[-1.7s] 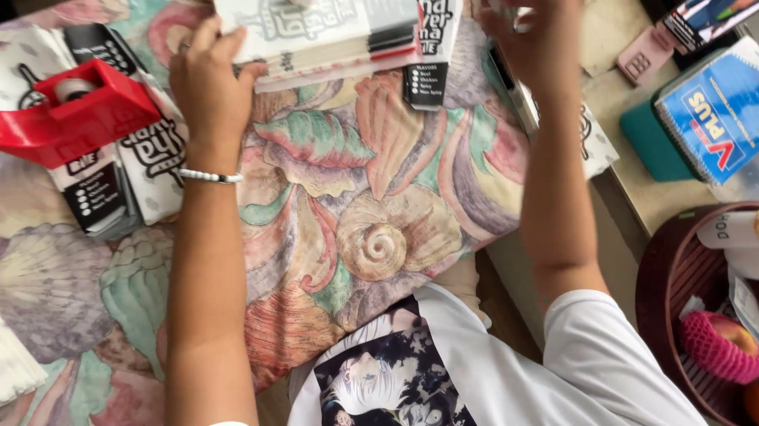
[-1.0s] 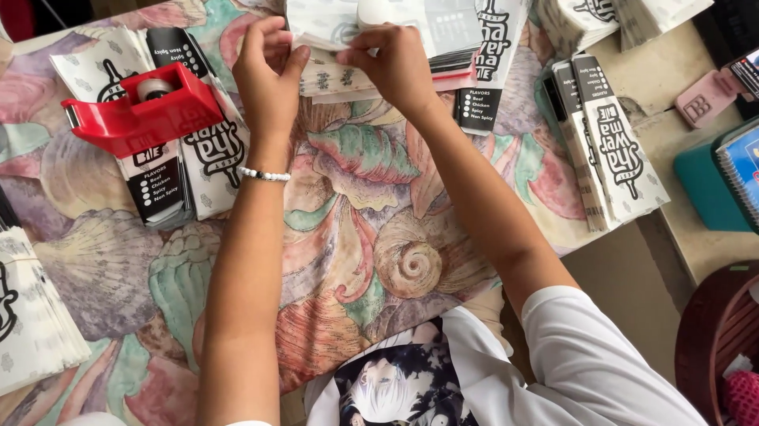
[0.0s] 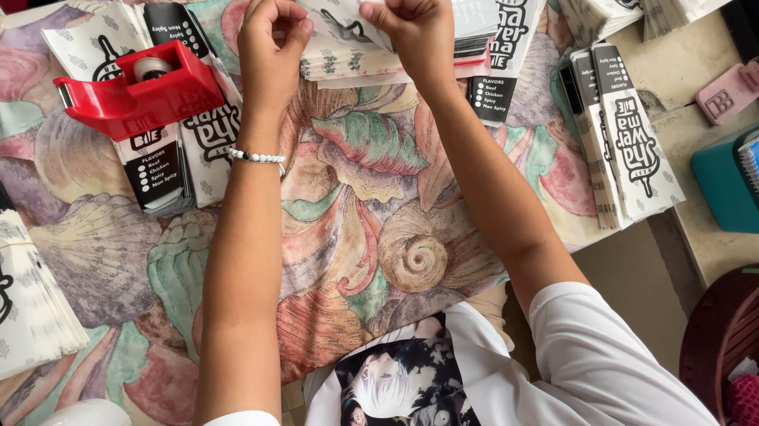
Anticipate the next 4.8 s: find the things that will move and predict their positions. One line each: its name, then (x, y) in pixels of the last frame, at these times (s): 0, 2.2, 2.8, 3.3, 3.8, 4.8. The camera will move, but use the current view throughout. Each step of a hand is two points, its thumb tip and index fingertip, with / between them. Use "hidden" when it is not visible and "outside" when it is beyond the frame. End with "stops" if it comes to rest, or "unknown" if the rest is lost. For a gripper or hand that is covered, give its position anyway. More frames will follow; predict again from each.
printed shawarma paper wrapper: (379, 19) (366, 29) outside outside (404, 78) (399, 89)

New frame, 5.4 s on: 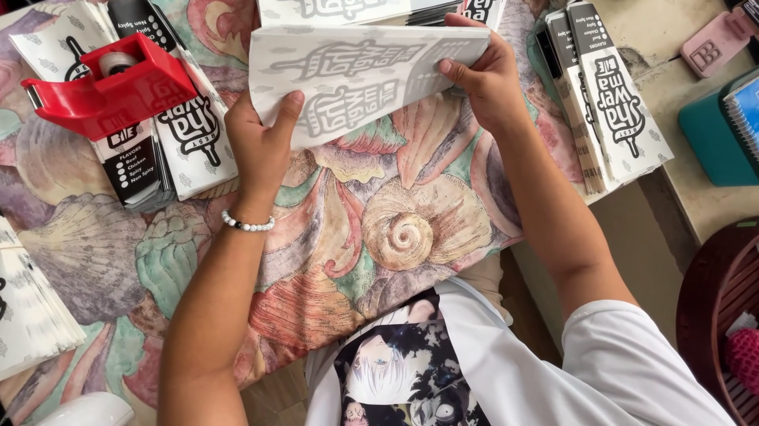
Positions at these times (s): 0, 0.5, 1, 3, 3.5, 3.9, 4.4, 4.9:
printed shawarma paper wrapper: (362, 78) (357, 65) (358, 70) (390, 118) (412, 202) stops
left hand: (300, 95)/(292, 81) (298, 98)/(288, 79) (308, 101)/(292, 84) (317, 165)/(304, 117) (354, 147)/(355, 136) (353, 141)/(348, 137) (341, 131)/(355, 127) (354, 138)/(350, 136)
right hand: (439, 66)/(447, 21) (430, 71)/(439, 22) (434, 69)/(441, 27) (425, 60)/(435, 46) (402, 141)/(399, 138) (403, 137)/(396, 134) (415, 137)/(392, 136) (416, 145)/(379, 136)

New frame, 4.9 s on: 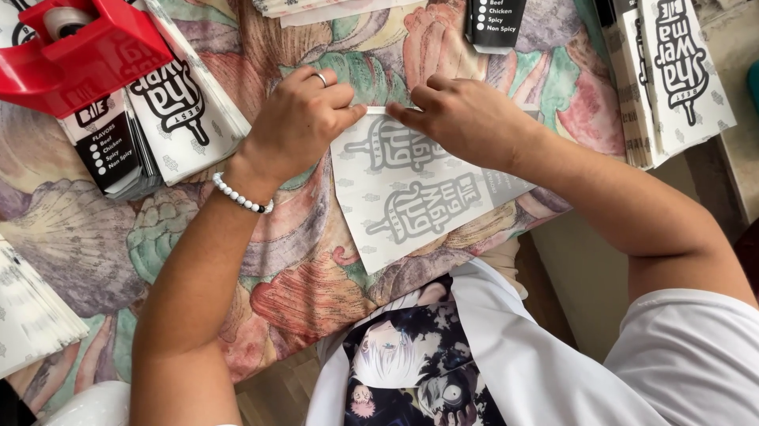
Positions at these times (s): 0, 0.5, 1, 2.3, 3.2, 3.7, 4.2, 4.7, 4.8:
left hand: (361, 110)/(356, 108) (327, 105)/(310, 130) (377, 137)/(387, 108) (348, 111)/(357, 103) (358, 132)/(373, 125) (366, 130)/(377, 111) (350, 137)/(400, 103) (380, 141)/(405, 111) (386, 142)/(404, 112)
right hand: (433, 117)/(390, 107) (422, 122)/(380, 107) (464, 107)/(430, 109) (418, 107)/(409, 109) (502, 99)/(473, 109) (517, 105)/(496, 105) (526, 114)/(481, 109) (515, 122)/(451, 111) (516, 123)/(447, 110)

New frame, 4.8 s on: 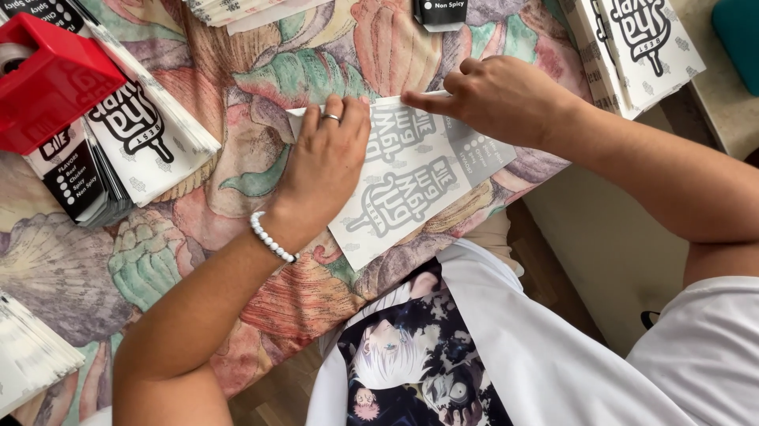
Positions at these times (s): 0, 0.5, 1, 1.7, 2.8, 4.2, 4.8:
printed shawarma paper wrapper: (403, 168) (403, 167) (403, 164) (394, 162) (398, 167) (391, 166) (441, 89)
left hand: (347, 134)/(361, 102) (350, 131)/(390, 97) (350, 131)/(389, 99) (352, 128)/(363, 96) (311, 138)/(342, 102) (405, 143)/(405, 86) (393, 104)/(363, 90)
right hand: (475, 97)/(404, 94) (476, 99)/(440, 89) (499, 98)/(494, 94) (437, 111)/(430, 86) (462, 107)/(450, 98) (472, 109)/(463, 99) (534, 146)/(579, 17)

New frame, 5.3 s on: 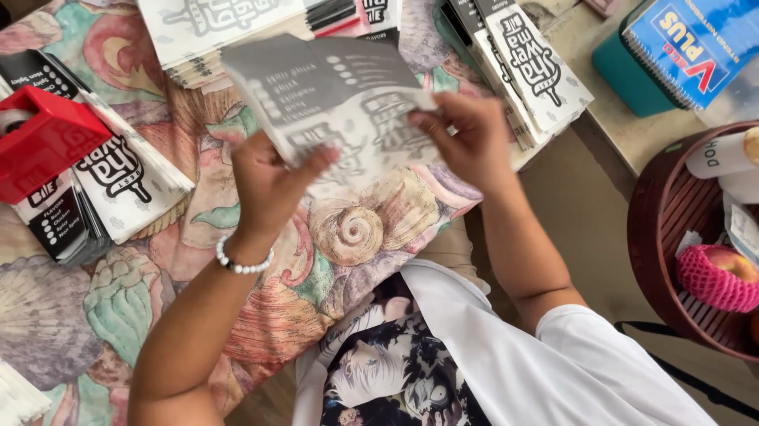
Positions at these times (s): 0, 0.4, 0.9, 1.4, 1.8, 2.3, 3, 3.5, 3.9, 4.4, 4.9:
printed shawarma paper wrapper: (344, 116) (374, 155) (353, 147) (361, 152) (363, 165) (357, 163) (357, 164) (359, 163) stops
left hand: (332, 154)/(320, 144) (265, 158)/(255, 137) (262, 165)/(263, 158) (285, 196)/(294, 193) (296, 220)/(302, 216) (296, 221)/(300, 216) (295, 220)/(304, 219) (292, 219)/(303, 209) (297, 215)/(305, 205) (296, 216)/(306, 206) (301, 214)/(313, 212)
right hand: (417, 116)/(420, 123) (362, 113)/(383, 102) (316, 155)/(311, 150) (340, 225)/(332, 219) (342, 222)/(339, 221) (329, 201)/(334, 200) (334, 200)/(335, 198) (367, 191)/(364, 191) (396, 175)/(389, 178) (396, 174)/(387, 177) (399, 170)/(389, 174)

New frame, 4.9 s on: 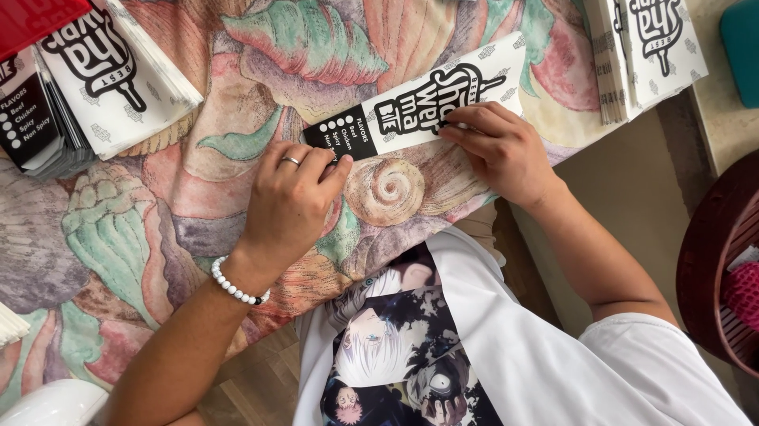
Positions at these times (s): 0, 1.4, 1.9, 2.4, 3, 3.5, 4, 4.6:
left hand: (333, 165)/(345, 163) (337, 164)/(350, 148) (340, 163)/(350, 147) (353, 163)/(352, 152) (342, 165)/(352, 148) (333, 172)/(389, 137) (336, 161)/(354, 137) (344, 168)/(361, 152)
right hand: (457, 128)/(444, 131) (487, 128)/(485, 129) (474, 126)/(463, 123) (366, 112)/(372, 115) (523, 28)/(510, 35) (471, 144)/(453, 128) (494, 129)/(487, 131) (377, 133)/(351, 117)

